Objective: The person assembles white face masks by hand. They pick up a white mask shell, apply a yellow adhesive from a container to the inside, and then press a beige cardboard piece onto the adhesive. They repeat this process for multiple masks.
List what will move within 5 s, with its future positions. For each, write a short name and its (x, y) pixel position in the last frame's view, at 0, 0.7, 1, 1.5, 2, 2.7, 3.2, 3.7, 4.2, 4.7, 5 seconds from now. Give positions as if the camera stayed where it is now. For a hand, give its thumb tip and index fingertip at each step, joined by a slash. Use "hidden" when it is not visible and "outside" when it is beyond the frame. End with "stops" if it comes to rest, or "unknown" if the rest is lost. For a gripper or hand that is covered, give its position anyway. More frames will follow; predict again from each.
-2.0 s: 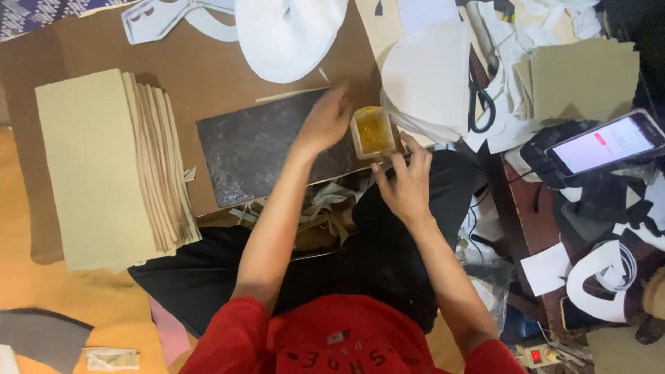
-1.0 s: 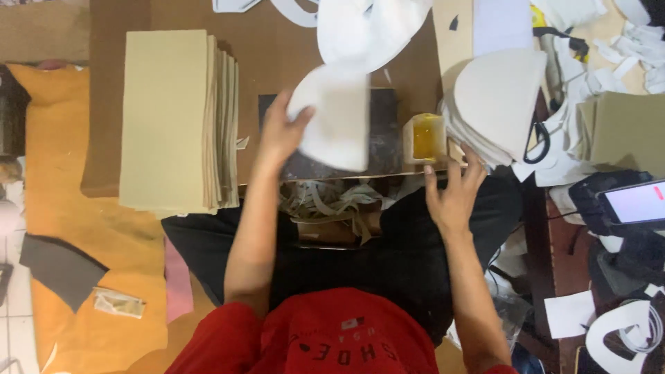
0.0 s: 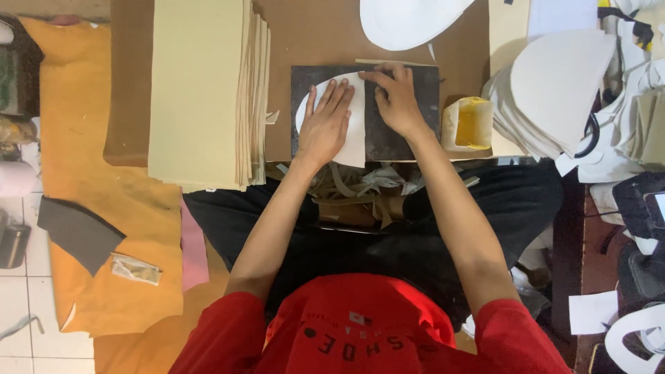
left hand: (347, 111)/(353, 87) (343, 107)/(350, 88) (345, 97)/(349, 90) (345, 65)/(338, 67) (347, 109)/(351, 93) (348, 113)/(350, 94) (347, 114)/(350, 94) (346, 92)/(354, 76) stops
right hand: (382, 87)/(360, 75) (383, 111)/(359, 100) (385, 124)/(358, 115) (385, 115)/(363, 105) (384, 125)/(360, 117) (382, 173)/(360, 156) (364, 162)/(359, 137) (388, 102)/(366, 73) (385, 91)/(371, 68) (386, 131)/(360, 110) (388, 167)/(360, 146)

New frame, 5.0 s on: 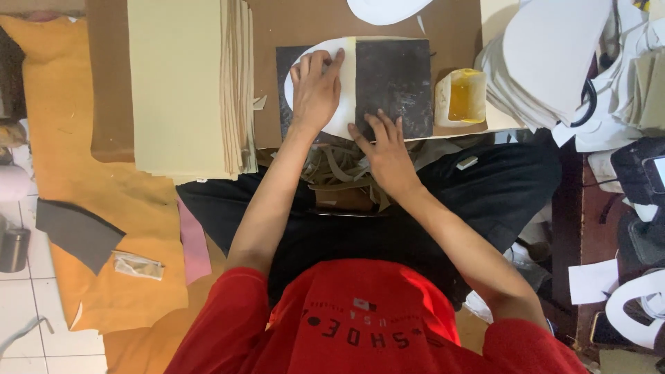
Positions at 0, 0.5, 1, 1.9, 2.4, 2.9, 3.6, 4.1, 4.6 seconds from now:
half-oval white and beige cardboard piece: (324, 86) (323, 85) (325, 84) (291, 85) (270, 127) (264, 128) (340, 143) (364, 120) (359, 106)
white mask shell with slot: (388, 10) (388, 10) outside outside (359, 90) outside (357, 64) (357, 64) (355, 55)
white mask shell with slot: hidden hidden hidden hidden (373, 25) outside (390, 8) stops
left hand: (333, 73)/(341, 52) (329, 132)/(335, 100) (328, 125)/(334, 113) (248, 102)/(247, 96) (216, 133)/(226, 136) (207, 142)/(214, 140) (279, 146)/(284, 143) (321, 110)/(320, 116) (319, 100)/(312, 110)
right hand: (381, 146)/(351, 126) (392, 96)/(388, 75) outside outside (392, 81)/(441, 33) (400, 20)/outside (428, 102)/(413, 85) (403, 105)/(437, 72) (398, 89)/(428, 59)

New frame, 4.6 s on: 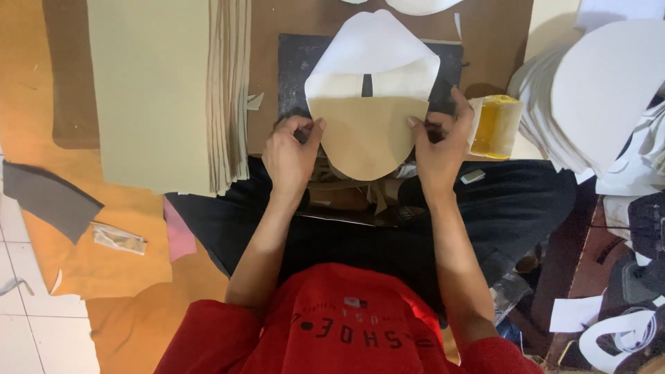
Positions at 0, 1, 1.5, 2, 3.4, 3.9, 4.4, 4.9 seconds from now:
left hand: (323, 120)/(313, 128) (375, 147)/(366, 116) (369, 147)/(356, 120) (334, 124)/(304, 104) (329, 121)/(316, 125) (400, 155)/(393, 117) (402, 156)/(396, 116) (401, 154)/(410, 115)

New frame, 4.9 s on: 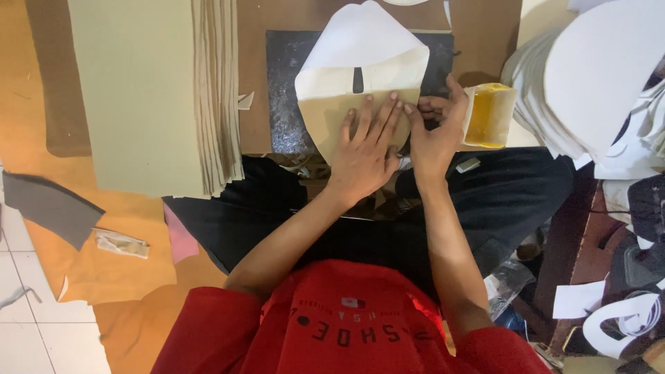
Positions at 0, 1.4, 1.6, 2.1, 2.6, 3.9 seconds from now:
left hand: (394, 145)/(401, 104) (327, 122)/(299, 98) (325, 119)/(300, 100) (323, 120)/(304, 109) (316, 134)/(315, 134) (343, 121)/(344, 108)
right hand: (410, 104)/(452, 77) (405, 111)/(448, 77) (405, 109)/(449, 74) (403, 115)/(449, 70) (414, 123)/(440, 78) (410, 110)/(453, 74)

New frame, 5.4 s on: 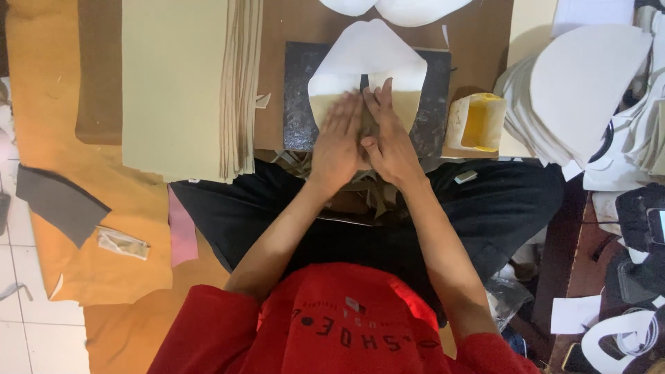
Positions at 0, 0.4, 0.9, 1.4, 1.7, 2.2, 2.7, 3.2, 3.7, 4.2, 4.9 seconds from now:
half-oval white and beige cardboard piece: (365, 125) (366, 125) (366, 126) (367, 125) (367, 127) (367, 130) (387, 124) hidden hidden hidden hidden
white mask shell with slot: (367, 75) (371, 76) (371, 77) (372, 77) (372, 75) (373, 78) (381, 84) (378, 137) (386, 142) (383, 142) (388, 160)
left hand: (367, 134)/(362, 98) (354, 132)/(353, 96) (349, 130)/(351, 97) (353, 121)/(329, 87) (363, 129)/(374, 99) (340, 164)/(354, 102) (357, 137)/(374, 118) (351, 146)/(357, 130) (345, 169)/(346, 156) (331, 156)/(333, 161) (371, 170)/(380, 143)
right hand: (362, 144)/(373, 86) (334, 160)/(357, 99) (353, 139)/(402, 91) (364, 126)/(417, 91) (363, 137)/(392, 89) (368, 148)/(404, 95) (407, 139)/(415, 106) (414, 149)/(421, 104) (408, 173)/(412, 144) (405, 183)/(408, 149) (397, 195)/(402, 152)

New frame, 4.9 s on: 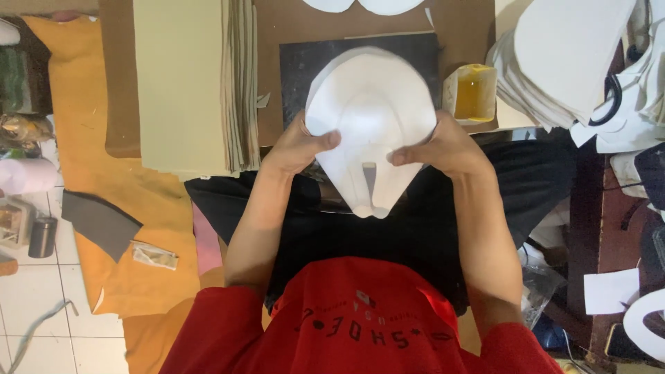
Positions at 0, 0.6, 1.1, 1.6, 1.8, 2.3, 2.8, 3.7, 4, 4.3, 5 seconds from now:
white mask shell with slot: (370, 127) (366, 134) (370, 127) (375, 108) (369, 116) (362, 118) (364, 131) (360, 103) (366, 95) (370, 97) (377, 97)
left hand: (352, 133)/(359, 110) (346, 106)/(340, 134) (340, 136)/(352, 82) (363, 135)/(354, 100) (361, 138)/(365, 96) (362, 140)/(360, 97) (358, 153)/(368, 109) (336, 120)/(339, 99) (328, 102)/(330, 108) (324, 101)/(329, 112) (357, 120)/(356, 80)
right hand: (386, 163)/(385, 121) (394, 137)/(396, 141) (383, 144)/(390, 121) (385, 136)/(396, 106) (385, 142)/(390, 106) (376, 136)/(447, 42) (379, 158)/(402, 64) (392, 114)/(387, 93) (396, 96)/(389, 88) (408, 90)/(399, 92) (393, 113)/(395, 84)

